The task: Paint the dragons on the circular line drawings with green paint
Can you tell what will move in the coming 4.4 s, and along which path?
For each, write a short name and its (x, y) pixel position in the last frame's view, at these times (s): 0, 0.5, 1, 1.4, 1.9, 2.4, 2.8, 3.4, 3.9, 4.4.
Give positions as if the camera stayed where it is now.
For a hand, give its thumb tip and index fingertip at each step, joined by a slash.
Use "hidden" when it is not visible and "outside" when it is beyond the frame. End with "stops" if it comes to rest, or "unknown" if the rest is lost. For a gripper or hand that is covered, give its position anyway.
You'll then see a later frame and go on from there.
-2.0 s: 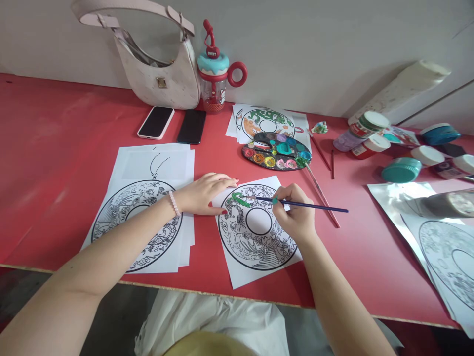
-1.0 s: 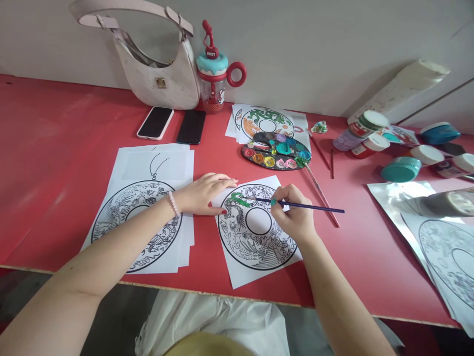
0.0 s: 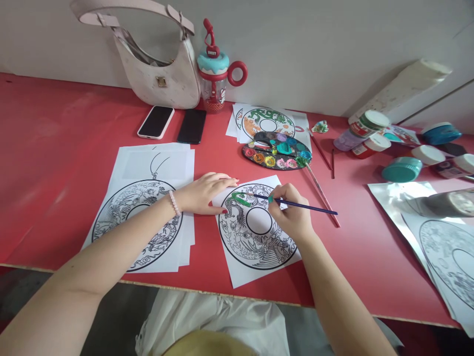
blue-handled paintbrush: (289, 203) (288, 204) (286, 205) (291, 204) (280, 204) (330, 184) (328, 178) (336, 185) (278, 206) (276, 205)
right hand: (273, 202)/(276, 202) (272, 202)/(275, 202) (272, 203)/(275, 203) (274, 203)/(277, 203) (269, 202)/(272, 204) (313, 177)/(316, 179) (319, 174)/(322, 175) (316, 178)/(318, 180) (266, 204)/(267, 206) (265, 203)/(266, 206)

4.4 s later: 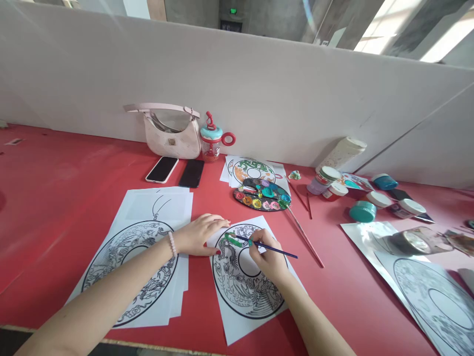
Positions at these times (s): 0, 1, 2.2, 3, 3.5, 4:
blue-handled paintbrush: (263, 245) (262, 246) (264, 247) (261, 256) stops
right hand: (254, 243)/(254, 246) (254, 244)/(255, 246) (254, 244)/(256, 246) (251, 253)/(251, 256) stops

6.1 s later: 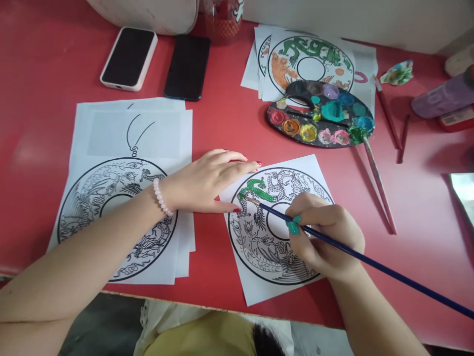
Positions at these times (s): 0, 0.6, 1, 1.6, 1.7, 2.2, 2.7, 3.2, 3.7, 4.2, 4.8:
blue-handled paintbrush: (351, 252) (344, 248) (342, 247) (343, 242) (343, 245) (341, 244) (341, 241) (346, 245) (350, 247) (350, 250) (353, 251)
right hand: (292, 225)/(300, 232) (293, 228)/(302, 235) (291, 227)/(300, 235) (292, 220)/(302, 227) (291, 220)/(300, 230) (289, 220)/(297, 230) (290, 225)/(301, 228) (294, 233)/(305, 235) (297, 234)/(309, 240) (299, 236)/(311, 243) (299, 234)/(313, 239)

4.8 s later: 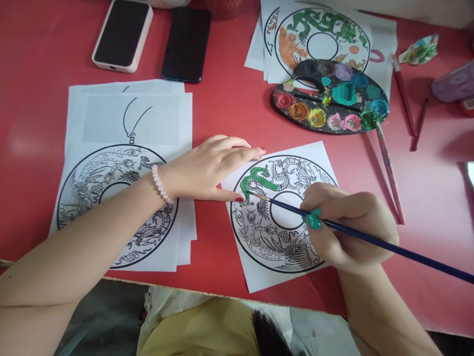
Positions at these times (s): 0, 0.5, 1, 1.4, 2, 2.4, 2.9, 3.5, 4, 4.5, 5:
blue-handled paintbrush: (366, 238) (364, 239) (369, 239) (366, 240) (365, 242) (370, 244) (372, 235) (361, 227) (363, 230) (362, 233) (362, 249)
right hand: (305, 222)/(321, 226) (306, 225)/(322, 229) (309, 226)/(325, 231) (308, 225)/(322, 232) (308, 226)/(321, 232) (311, 226)/(326, 235) (311, 223)/(319, 222) (304, 213)/(305, 222) (304, 220)/(309, 224) (305, 218)/(307, 223) (309, 230)/(308, 240)

